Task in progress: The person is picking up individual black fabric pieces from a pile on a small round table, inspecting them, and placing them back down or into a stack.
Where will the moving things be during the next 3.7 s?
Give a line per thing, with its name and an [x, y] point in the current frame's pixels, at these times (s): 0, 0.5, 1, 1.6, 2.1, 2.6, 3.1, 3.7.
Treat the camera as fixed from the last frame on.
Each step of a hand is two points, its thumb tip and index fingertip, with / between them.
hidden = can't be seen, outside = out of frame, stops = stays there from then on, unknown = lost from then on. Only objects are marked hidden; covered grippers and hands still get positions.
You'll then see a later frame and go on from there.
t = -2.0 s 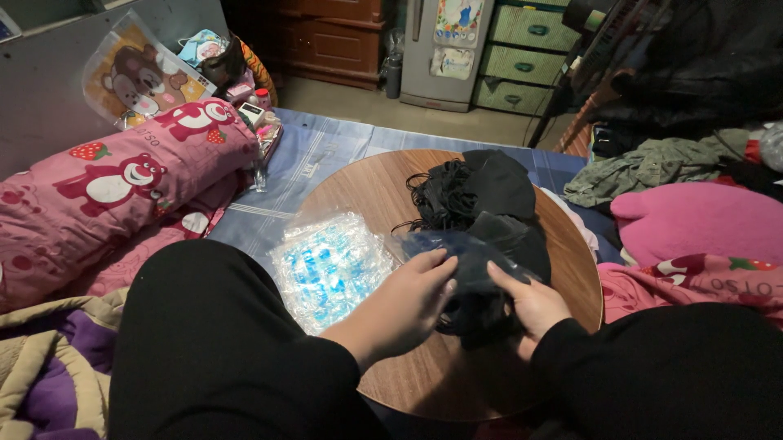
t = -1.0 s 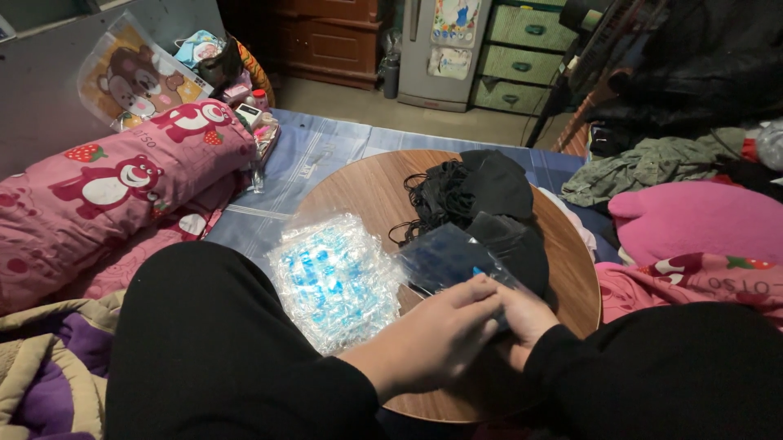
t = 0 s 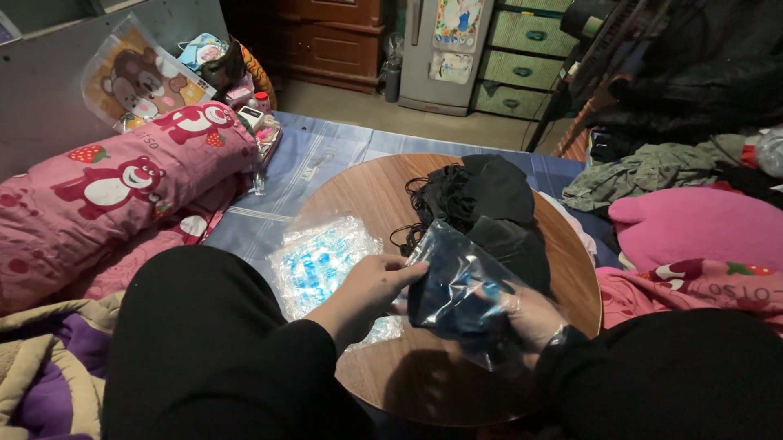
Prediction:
clear plastic bag: [471, 293] [470, 294] [474, 294] [461, 282] [466, 268] [450, 243] [476, 260] [435, 239]
stack of black face masks: [458, 296] [457, 299] [457, 299] [454, 292] [451, 275] [447, 255] [471, 271] [443, 251]
left hand: [438, 265]/[425, 274] [442, 282]/[434, 279] [457, 294]/[442, 293] [443, 254]/[430, 270] [419, 235]/[415, 253] [423, 252]/[431, 252] [438, 246]/[433, 265] [419, 254]/[421, 261]
right hand: [474, 289]/[477, 288] [478, 288]/[477, 294] [464, 283]/[473, 296] [492, 267]/[485, 278] [501, 275]/[506, 252] [477, 281]/[463, 275] [496, 259]/[488, 256] [490, 267]/[463, 282]

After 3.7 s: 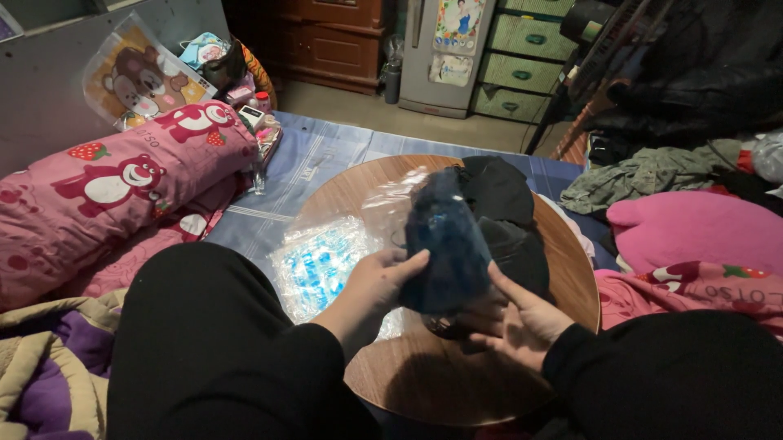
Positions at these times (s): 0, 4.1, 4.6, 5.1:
left hand: [422, 257]/[424, 264] [445, 311]/[429, 322] [439, 314]/[423, 322] [432, 321]/[423, 343]

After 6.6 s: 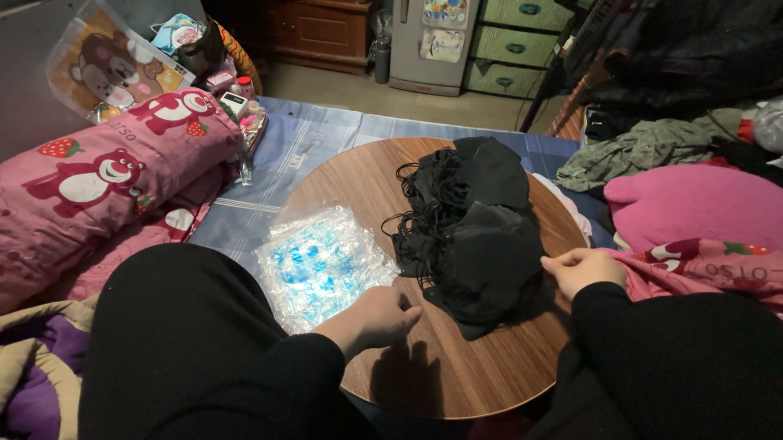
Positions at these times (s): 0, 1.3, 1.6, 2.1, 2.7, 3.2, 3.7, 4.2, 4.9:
black fabric face mask: [495, 263] [436, 277] [422, 276] [419, 284] [419, 288] [415, 286] hidden hidden hidden
black fabric face mask: hidden hidden [492, 267] [492, 267] [498, 266] [490, 263] [449, 303] [451, 306] [444, 295]
left hand: [421, 309]/[407, 326] [427, 244]/[428, 262] [418, 245]/[420, 264] [427, 260]/[427, 279] [427, 264]/[426, 284] [427, 262]/[426, 277] [446, 286]/[450, 301] [459, 283]/[452, 285] [449, 273]/[445, 287]
right hand: [543, 267]/[553, 270] [478, 260]/[482, 265] [489, 263]/[499, 251] [523, 273]/[548, 273] [535, 251]/[549, 249] [532, 224]/[536, 217] [448, 266]/[454, 261] [450, 266]/[462, 264] [448, 260]/[449, 248]

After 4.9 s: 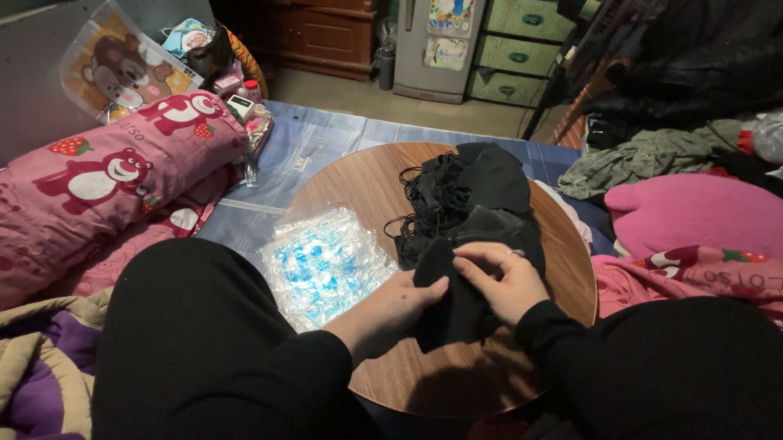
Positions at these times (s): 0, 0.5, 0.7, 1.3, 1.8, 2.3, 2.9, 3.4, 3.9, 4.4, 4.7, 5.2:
black fabric face mask: [450, 299] [448, 288] [446, 287] [428, 279] [427, 279] [426, 281] hidden hidden hidden hidden hidden hidden
black fabric face mask: hidden hidden hidden [497, 274] [497, 274] [506, 260] [461, 305] [459, 303] [461, 295] [452, 300] stops
left hand: [456, 277]/[451, 291] [452, 264]/[451, 285] [447, 262]/[449, 279] [428, 259]/[430, 274] [426, 261]/[430, 279] [427, 267]/[429, 283] [447, 272]/[451, 293] [438, 272]/[437, 293] [444, 261]/[454, 284] [466, 271]/[455, 300] [463, 291]/[448, 304] [461, 290]/[448, 302]
right hand: [454, 264]/[455, 253] [459, 265]/[465, 251] [467, 256]/[470, 249] [515, 282]/[547, 278] [528, 267]/[544, 269] [551, 237]/[566, 238] [465, 269]/[470, 269] [456, 284]/[464, 269] [461, 272]/[466, 268] [459, 271]/[469, 268] stops

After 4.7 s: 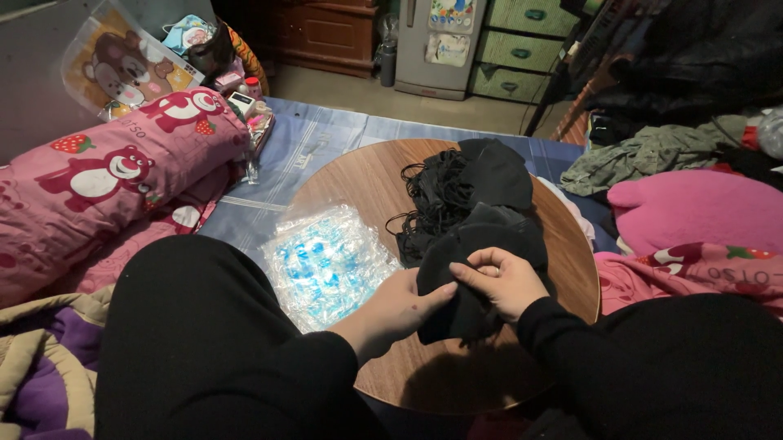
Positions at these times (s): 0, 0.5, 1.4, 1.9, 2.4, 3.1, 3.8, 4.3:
black fabric face mask: [453, 296] [452, 294] [450, 288] [440, 280] [439, 281] [431, 277] hidden hidden
black fabric face mask: hidden hidden hidden [502, 266] [502, 266] [502, 257] [457, 297] [460, 291]
left hand: [464, 287]/[448, 300] [461, 287]/[449, 299] [445, 273]/[456, 290] [440, 262]/[442, 283] [445, 266]/[444, 288] [427, 260]/[430, 283] [411, 237]/[455, 269] [467, 264]/[460, 293]
right hand: [458, 269]/[472, 266] [454, 271]/[470, 262] [467, 269]/[463, 252] [511, 270]/[542, 251] [529, 262]/[547, 263] [522, 214]/[533, 210] [457, 262]/[468, 253] [462, 253]/[473, 250]

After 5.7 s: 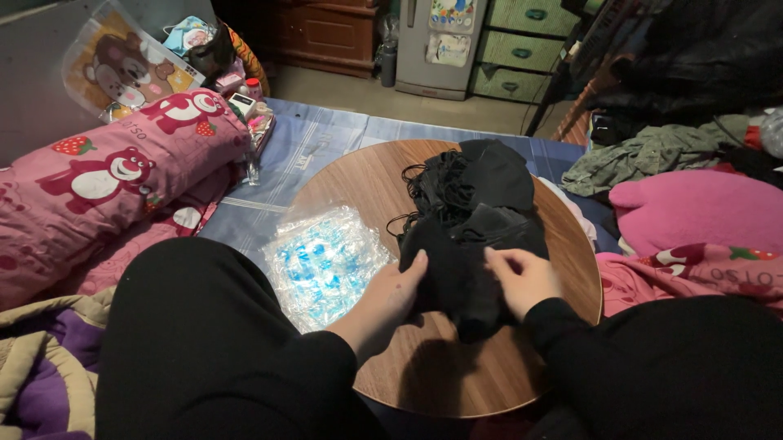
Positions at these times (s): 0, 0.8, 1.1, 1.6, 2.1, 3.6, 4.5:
black fabric face mask: [445, 271] [427, 267] [426, 265] [422, 263] [423, 265] hidden hidden
black fabric face mask: [480, 324] [470, 326] [491, 307] [491, 246] [483, 242] [456, 287] [447, 285]
left hand: [430, 244]/[431, 277] [423, 245]/[424, 278] [422, 245]/[420, 275] [419, 241]/[421, 274] [422, 247]/[420, 278] [465, 290]/[456, 301] [460, 281]/[446, 302]
right hand: [486, 255]/[491, 259] [475, 322]/[503, 329] [487, 304]/[500, 307] [513, 247]/[538, 237] [513, 229]/[517, 220] [456, 258]/[467, 241] [454, 260]/[450, 235]

